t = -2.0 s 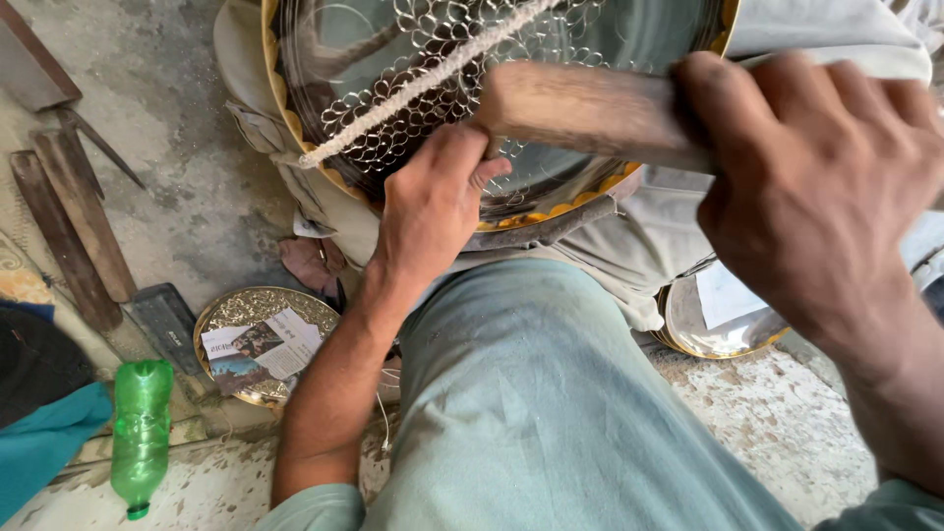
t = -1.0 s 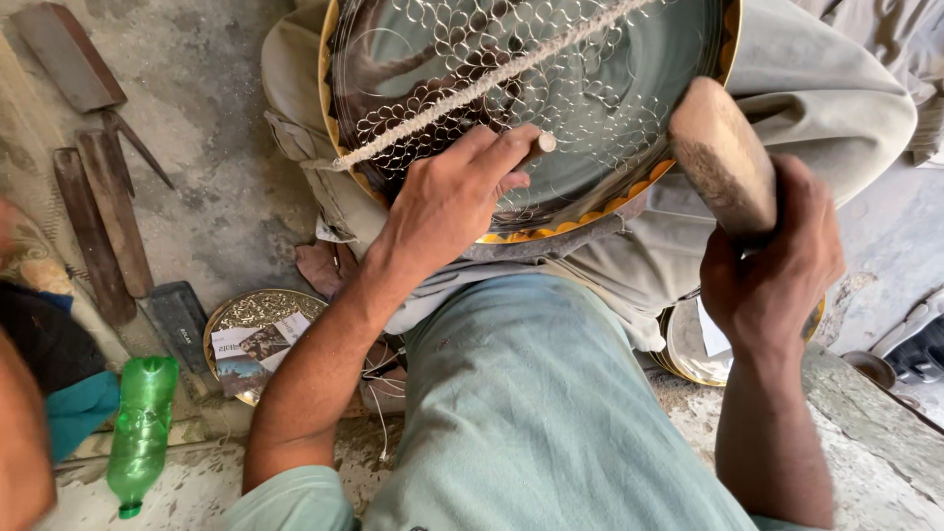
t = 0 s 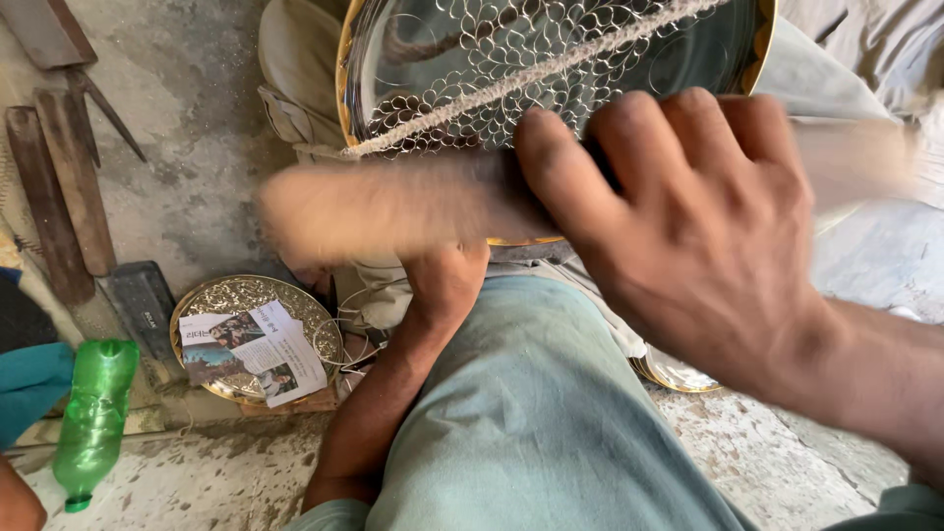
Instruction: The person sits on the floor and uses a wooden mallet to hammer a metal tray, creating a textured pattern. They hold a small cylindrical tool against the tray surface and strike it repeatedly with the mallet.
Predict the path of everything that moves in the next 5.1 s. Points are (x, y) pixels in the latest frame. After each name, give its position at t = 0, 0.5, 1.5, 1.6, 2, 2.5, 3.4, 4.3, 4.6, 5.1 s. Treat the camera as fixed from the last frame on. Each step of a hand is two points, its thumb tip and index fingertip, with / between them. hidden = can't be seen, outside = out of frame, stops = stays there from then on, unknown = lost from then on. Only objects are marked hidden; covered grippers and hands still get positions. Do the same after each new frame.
wooden mallet: (590, 184) (725, 158) (743, 217) (747, 197) (692, 153) (665, 161) (716, 149) (644, 302) (742, 231) (691, 160)
small cylindrical punch tool: (506, 168) (505, 174) (498, 154) (501, 158) (496, 157) hidden hidden (592, 242) (471, 155) (465, 173)
left hand: (473, 206)/(459, 210) (520, 180)/(506, 143) (516, 170)/(507, 136) (516, 177)/(506, 141) (508, 180)/(500, 149) (477, 196)/(458, 197) (501, 190)/(470, 194) (565, 222)/(577, 221) (498, 169)/(474, 141) (492, 183)/(468, 158)
right hand: (558, 156)/(542, 105) (740, 146)/(713, 116) (696, 241)/(745, 197) (725, 217)/(774, 166) (693, 157)/(703, 115) (605, 147)/(588, 108) (668, 122)/(657, 92) (644, 320)/(663, 287) (683, 258)/(733, 228) (681, 144)/(666, 124)

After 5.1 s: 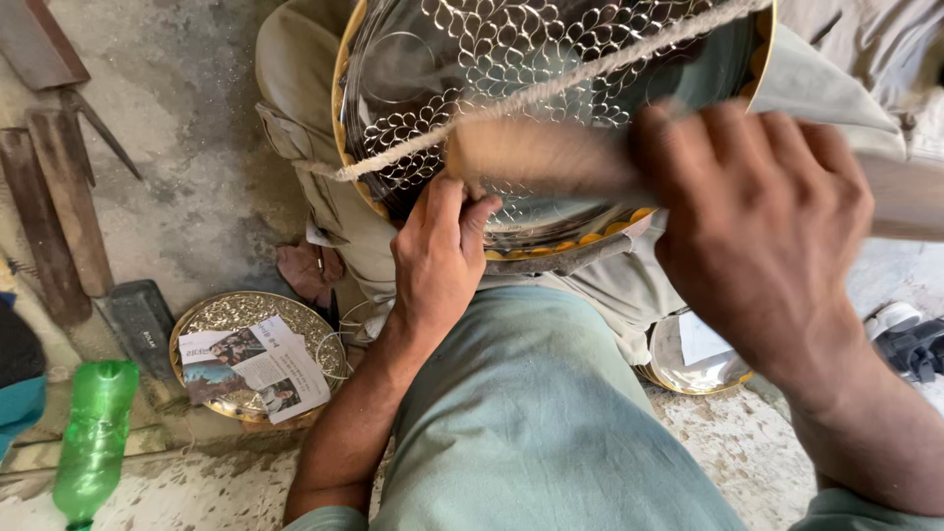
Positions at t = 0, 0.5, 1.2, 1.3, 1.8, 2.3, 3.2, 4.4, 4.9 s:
wooden mallet: (701, 174) (691, 194) (678, 198) (659, 195) (629, 172) (723, 195) (694, 292) (699, 240) (695, 169)
small cylindrical punch tool: (472, 189) hidden hidden hidden hidden (543, 175) (587, 227) (560, 196) (480, 190)
left hand: (499, 198)/(474, 174) (471, 214)/(454, 226) (484, 229)/(449, 226) (482, 232)/(451, 232) (492, 218)/(470, 205) (547, 212)/(546, 169) (559, 229)/(582, 217) (543, 217)/(555, 196) (515, 208)/(488, 204)
right hand: (690, 157)/(675, 139) (624, 182)/(615, 121) (702, 173)/(671, 118) (663, 172)/(641, 114) (652, 172)/(630, 118) (736, 226)/(754, 163) (690, 316)/(711, 266) (719, 274)/(723, 229) (719, 191)/(734, 123)

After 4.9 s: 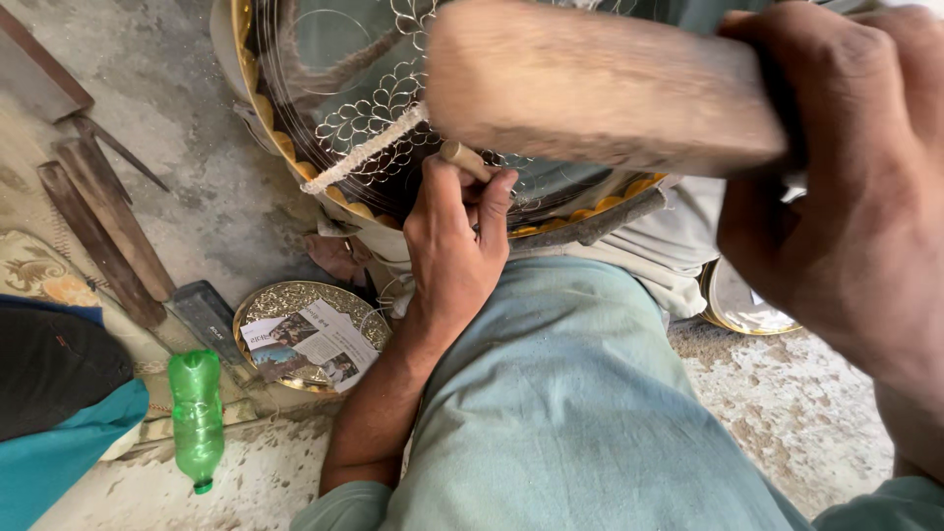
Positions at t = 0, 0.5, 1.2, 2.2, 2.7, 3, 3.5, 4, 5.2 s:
wooden mallet: (723, 106) (782, 149) (757, 261) (772, 195) (803, 203) (761, 173) (772, 187) (840, 172) (761, 144)
small cylindrical punch tool: (469, 162) (530, 156) (611, 199) (612, 170) (501, 159) (524, 155) (561, 150) (595, 145) hidden
left hand: (512, 177)/(481, 176) (552, 171)/(534, 141) (574, 187)/(615, 181) (560, 184)/(605, 166) (532, 177)/(506, 153) (510, 194)/(477, 179) (511, 187)/(490, 175) (571, 176)/(596, 134) (534, 177)/(506, 156)
right hand: (762, 128)/(773, 35) (790, 150)/(809, 94) (745, 293)/(777, 230) (772, 225)/(802, 169) (808, 196)/(812, 136) (805, 166)/(781, 100) (706, 151)/(680, 91) (830, 225)/(890, 153) (793, 101)/(784, 59)

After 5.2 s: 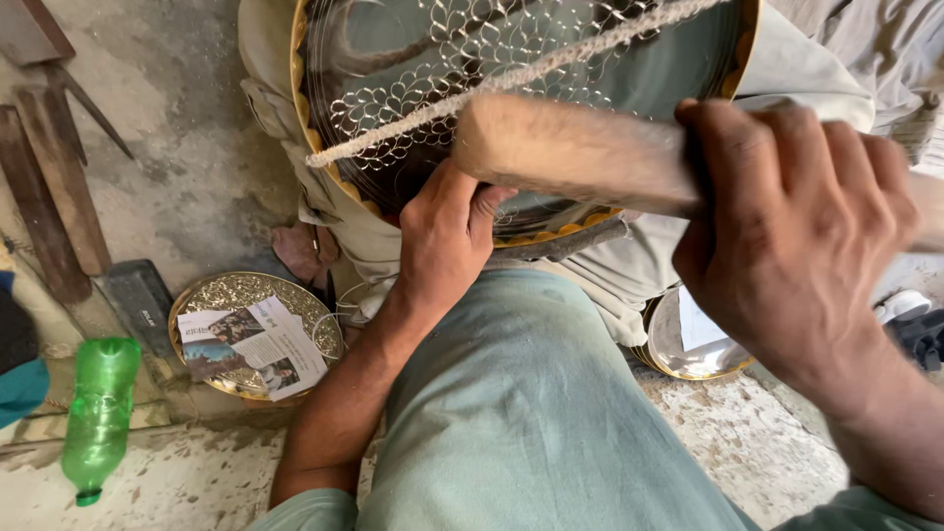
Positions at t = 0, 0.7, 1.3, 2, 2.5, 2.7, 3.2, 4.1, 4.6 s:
wooden mallet: (693, 174) (637, 177) (698, 155) (843, 251) (795, 251) (734, 213) (682, 124) (591, 193) (708, 122)
small cylindrical punch tool: hidden hidden hidden (525, 130) (589, 179) (578, 164) (473, 157) (486, 162) (492, 164)
left hand: (513, 185)/(492, 163) (478, 205)/(462, 205) (505, 183)/(486, 172) (545, 168)/(541, 125) (548, 186)/(598, 161) (540, 182)/(581, 146) (500, 177)/(478, 164) (472, 196)/(473, 198) (515, 169)/(494, 151)
right hand: (717, 146)/(713, 111) (648, 141)/(608, 98) (662, 137)/(659, 99) (726, 272)/(777, 239) (709, 262)/(772, 233) (721, 234)/(765, 189) (719, 144)/(708, 66) (642, 171)/(615, 85) (731, 111)/(705, 58)

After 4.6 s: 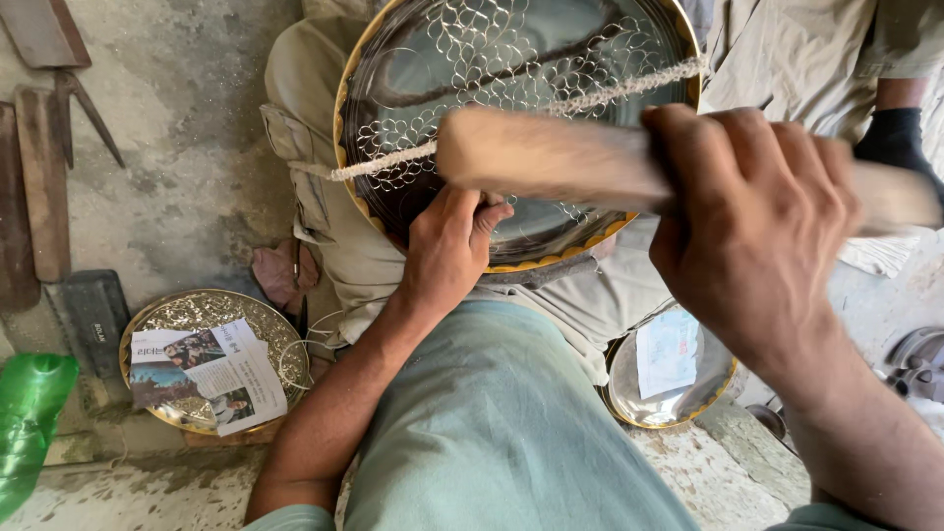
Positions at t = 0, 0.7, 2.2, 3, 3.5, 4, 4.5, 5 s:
wooden mallet: (671, 174) (720, 223) (728, 308) (701, 229) (683, 208) (670, 271) (687, 293) (714, 208)
small cylindrical punch tool: (491, 199) (486, 192) (585, 226) (481, 190) (515, 197) (547, 204) (558, 228) (468, 194)
left hand: (510, 205)/(493, 189) (510, 206)/(491, 181) (545, 228)/(587, 212) (504, 204)/(487, 193) (500, 206)/(498, 178) (522, 223)/(553, 195) (516, 218)/(559, 215) (498, 199)/(476, 191)
right hand: (687, 168)/(669, 127) (743, 219)/(746, 171) (665, 312)/(712, 287) (715, 244)/(728, 192) (697, 209)/(711, 161) (677, 288)/(683, 246) (658, 294)/(696, 271) (717, 224)/(743, 186)

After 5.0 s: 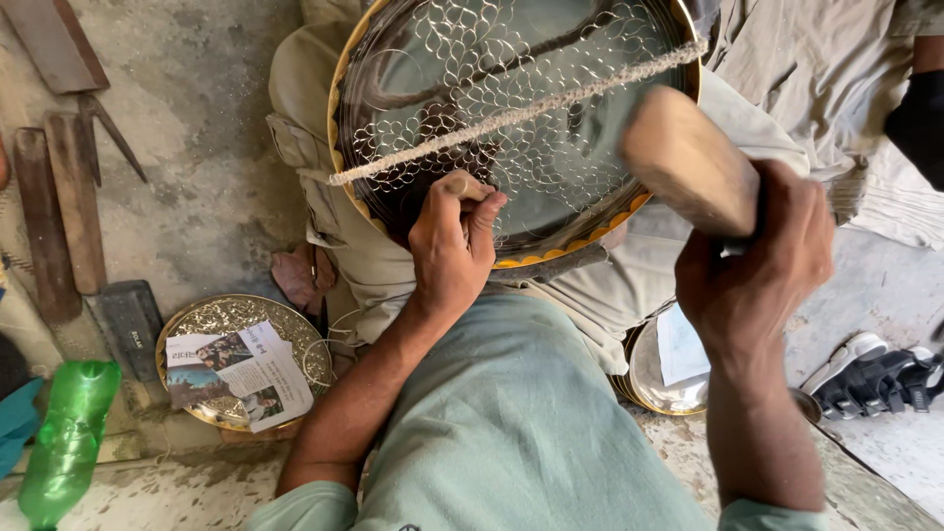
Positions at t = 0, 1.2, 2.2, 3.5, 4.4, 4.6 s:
wooden mallet: (723, 189) (725, 209) (687, 170) (571, 424) stops
small cylindrical punch tool: (472, 189) (546, 183) (486, 191) (274, 175) (260, 199) (296, 184)
round gold-rimmed metal tray with petal pattern: (515, 111) (515, 111) (515, 111) (515, 111) (499, 167) (502, 171)
left hand: (501, 193)/(480, 185) (532, 197)/(547, 170) (502, 194)/(489, 172) (309, 182)/(283, 156) (308, 208)/(293, 203) (326, 190)/(310, 181)
right hand: (726, 205)/(751, 166) (736, 199)/(739, 157) (693, 167)/(672, 129) (630, 267)/(653, 242) (593, 233)/(753, 201) (640, 211)/(703, 187)

